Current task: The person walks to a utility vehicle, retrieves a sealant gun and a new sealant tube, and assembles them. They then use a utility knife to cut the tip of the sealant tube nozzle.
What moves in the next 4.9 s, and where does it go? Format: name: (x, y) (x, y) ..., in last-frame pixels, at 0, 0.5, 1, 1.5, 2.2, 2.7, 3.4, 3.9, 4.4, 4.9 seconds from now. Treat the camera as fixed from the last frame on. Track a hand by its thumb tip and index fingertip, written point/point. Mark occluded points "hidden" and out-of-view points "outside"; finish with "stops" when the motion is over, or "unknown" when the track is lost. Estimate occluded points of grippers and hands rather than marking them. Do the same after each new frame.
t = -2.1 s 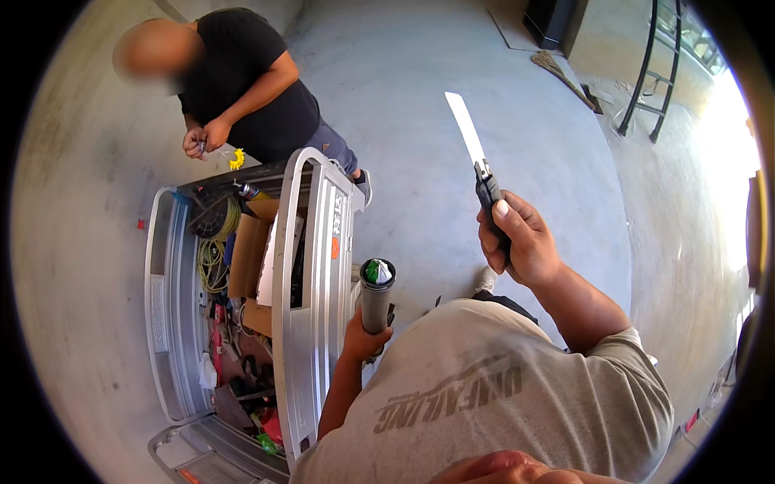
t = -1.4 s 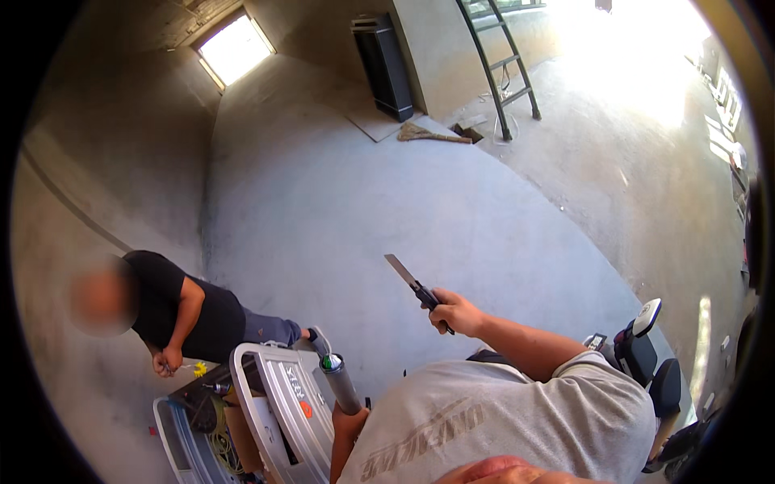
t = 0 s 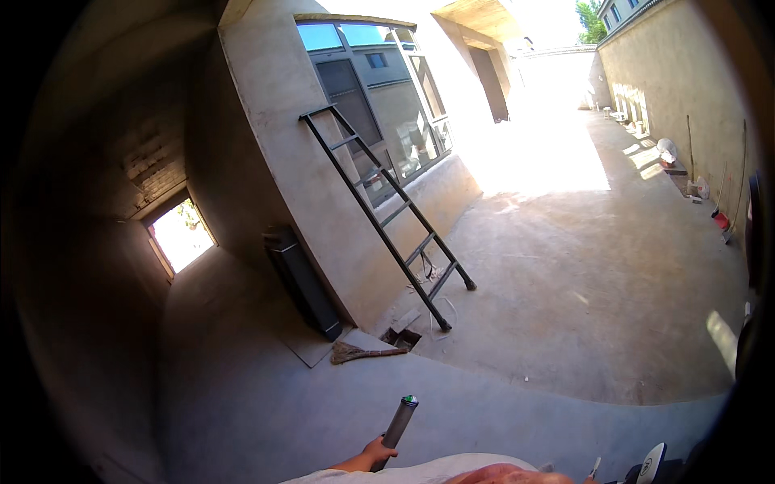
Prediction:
grey sealant gun: (396, 430) (463, 405) (509, 344) (564, 305) (586, 304) (606, 264) (636, 249) (655, 215) (699, 175) (718, 171)
black utility knife: (595, 469) (629, 423) (632, 429) (656, 397) (691, 347) (695, 319) (710, 273) (717, 276) (706, 192) (715, 173)
left hand: (397, 457)/(390, 449) (459, 427)/(450, 423) (510, 368)/(503, 368) (565, 321)/(559, 317) (587, 319)/(581, 320) (610, 276)/(607, 275) (640, 258)/(635, 259) (657, 222)/(654, 224) (699, 180)/(702, 180) (718, 175)/(720, 175)
right hand: (598, 471)/(593, 482) (625, 427)/(622, 435) (627, 430)/(625, 437) (653, 397)/(650, 404) (688, 347)/(687, 354) (691, 323)/(691, 324) (709, 276)/(709, 276) (715, 277)/(714, 280) (708, 195)/(706, 195) (720, 180)/(719, 181)

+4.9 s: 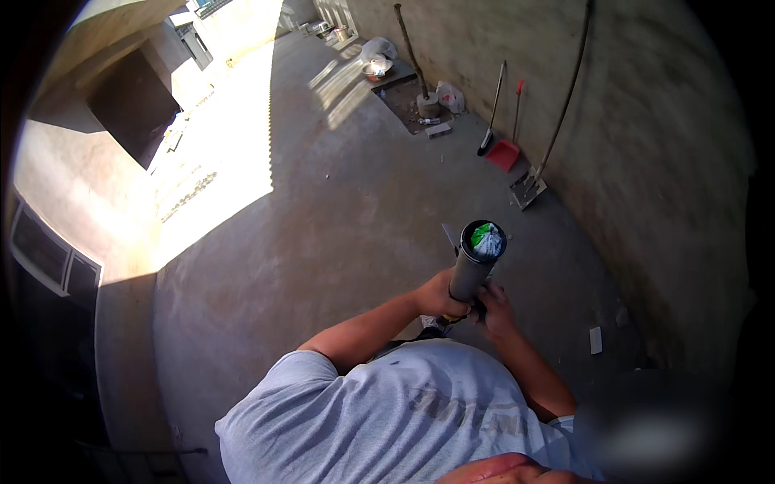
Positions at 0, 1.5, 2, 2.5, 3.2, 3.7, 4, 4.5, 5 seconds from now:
grey sealant gun: (470, 271) (422, 121) (391, 102) (383, 107) (394, 86) (387, 80) (389, 75) (397, 72) (396, 71)
black utility knife: (455, 247) (398, 110) (376, 99) (366, 105) (402, 90) (390, 81) (391, 76) (400, 74) (399, 73)
wooden-handled shovel: (569, 103) (578, 122) (524, 54) (486, 36) (463, 52) (463, 69) stops
silver ring cap: hidden (424, 117) (395, 98) (386, 104) (391, 87) (389, 80) (393, 77) (401, 74) (400, 73)
left hand: (465, 311)/(481, 288) (438, 128)/(430, 125) (407, 106)/(405, 105) (397, 109)/(391, 109) (406, 88)/(393, 90) (402, 84)/(391, 86) (402, 82)/(395, 83) (410, 79)/(403, 80) (410, 78)/(403, 80)
right hand: (480, 288)/(474, 282) (578, 80)/(584, 86) (494, 19)/(499, 22) (472, 2)/(474, 4) (454, 26)/(458, 30) (487, 111)/(488, 112) (538, 124)/(539, 129) (530, 118)/(531, 123) (524, 114)/(526, 119)

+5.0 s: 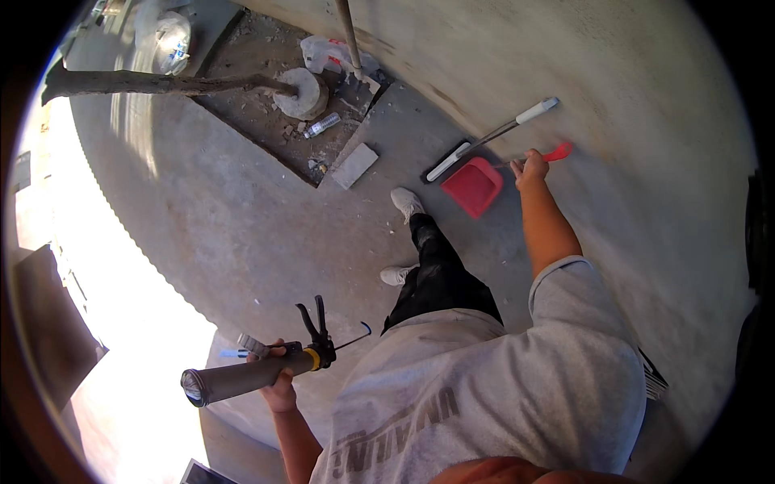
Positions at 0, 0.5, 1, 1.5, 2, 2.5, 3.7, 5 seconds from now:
grey sealant gun: (251, 375) (255, 372) (258, 375) (261, 375) (267, 371) (265, 376) (274, 386) (307, 422)
black utility knife: (252, 352) (258, 349) (261, 353) (266, 351) (260, 349) (252, 354) (262, 375) (300, 405)
red dustpan: (475, 186) (481, 190) (481, 190) (486, 193) (484, 187) (466, 178) (293, 143) (281, 147)
white broom with black bristles: (489, 137) (488, 142) (495, 200) (531, 195) (512, 188) (493, 172) (300, 99) (292, 126)
silver ring cap: (252, 345) (257, 342) (263, 344) (267, 346) (271, 341) (268, 345) (265, 361) (297, 398)
left hand: (290, 371)/(271, 348) (297, 368)/(276, 347) (297, 371)/(276, 346) (305, 374)/(285, 348) (311, 368)/(292, 347) (311, 370)/(292, 353) (296, 363)/(272, 361) (323, 394)/(306, 395)
right hand: (528, 148)/(530, 151) (502, 129)/(516, 134) (516, 191)/(516, 193) (568, 185)/(569, 188) (546, 174)/(550, 177) (518, 144)/(523, 136) (300, 71)/(321, 74) (291, 63)/(293, 61)

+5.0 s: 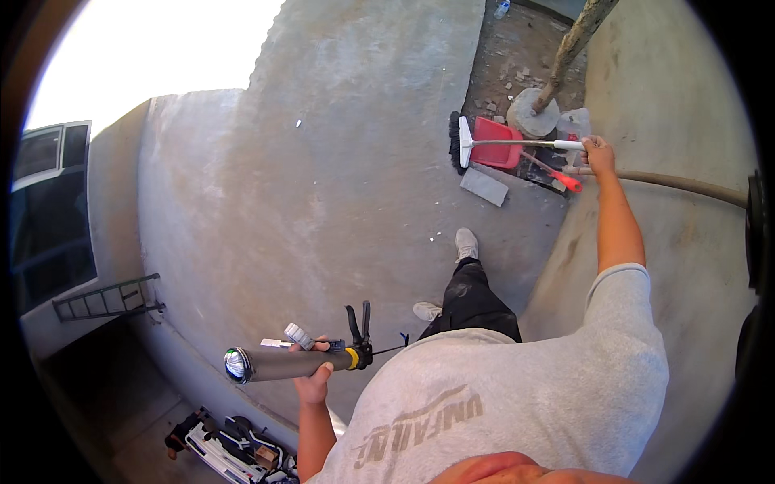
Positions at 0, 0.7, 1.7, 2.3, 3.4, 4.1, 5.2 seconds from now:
grey sealant gun: (292, 363) (297, 349) (243, 394) (242, 427) (232, 436) (252, 453) (276, 447)
black utility knife: (297, 345) hidden (240, 403) (245, 438) (230, 424) (258, 463) (282, 455)
silver ring cap: (299, 336) (292, 326) (236, 385) (236, 421) (227, 430) (247, 450) (281, 447)
left hand: (330, 366)/(305, 338) (327, 355)/(304, 334) (259, 393)/(251, 387) (246, 419)/(242, 417) (232, 429)/(231, 430) (246, 447)/(248, 447) (270, 442)/(275, 444)
right hand: (586, 141)/(587, 138) (507, 186)/(510, 188) (280, 216)/(284, 215) (153, 306)/(157, 305) (180, 294)/(183, 294) (210, 343)/(207, 343) (248, 400)/(247, 398)

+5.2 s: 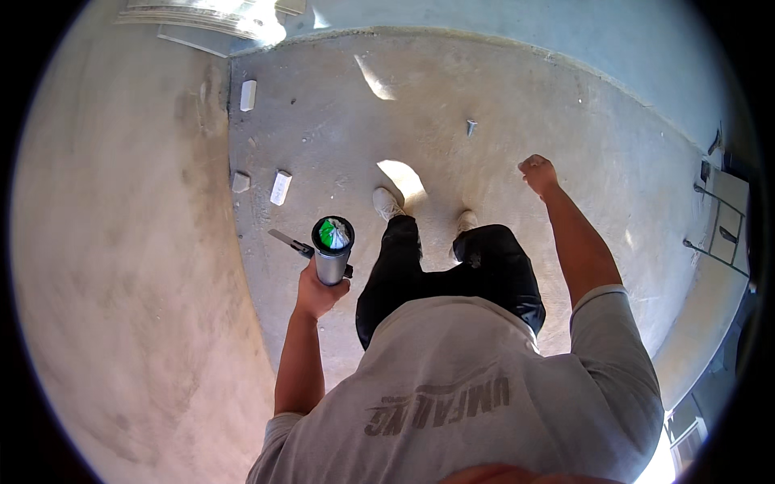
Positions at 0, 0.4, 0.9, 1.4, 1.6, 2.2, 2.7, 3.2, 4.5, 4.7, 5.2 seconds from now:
grey sealant gun: (332, 257) (318, 235) (341, 224) (362, 153) (337, 90) hidden hidden hidden hidden hidden hidden
black utility knife: (303, 248) (294, 213) (323, 199) (351, 154) (376, 117) hidden hidden hidden hidden hidden hidden
grey cone nozzle: (471, 126) (471, 126) (482, 93) hidden hidden hidden hidden hidden hidden hidden hidden
silver ring cap: (327, 242) (323, 219) (349, 214) (394, 187) (431, 167) (681, 53) hidden hidden hidden hidden hidden
left hand: (347, 284)/(339, 260) (347, 251)/(341, 227) (365, 239)/(356, 213) (393, 204)/(387, 169) (385, 167)/(371, 91) (676, 148)/(679, 94) unknown
right hand: (519, 167)/(522, 168) (494, 151)/(498, 156) (482, 138)/(480, 144) (578, 83)/(577, 58) (583, 110)/(594, 79) (698, 211)/(717, 184) unknown

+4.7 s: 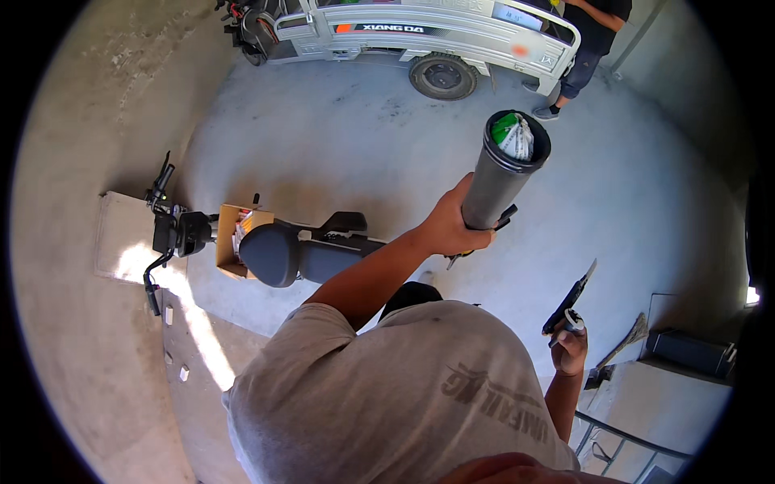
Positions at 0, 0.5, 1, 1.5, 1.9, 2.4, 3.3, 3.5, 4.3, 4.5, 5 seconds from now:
grey sealant gun: (494, 185) (497, 75) (445, 6) outside outside (453, 20) (447, 14) stops
black utility knife: (570, 298) (577, 148) (541, 44) (513, 3) outside outside outside outside outside outside outside
grey cone nozzle: (570, 323) (582, 168) (545, 56) (515, 12) outside outside outside outside outside outside outside
silver ring cap: hidden (474, 62) (415, 5) outside outside (452, 17) (443, 28) (443, 25) outside hidden hidden
left hand: (490, 235)/(494, 203) (491, 99)/(478, 69) (437, 17)/outside outside outside (448, 22)/(450, 16) (439, 24)/(444, 26) (440, 21)/(445, 23) outside outside outside
right hand: (561, 336)/(562, 314) (579, 177)/(573, 168) (545, 65)/(542, 61) (512, 16)/(510, 11) outside outside outside outside outside outside outside

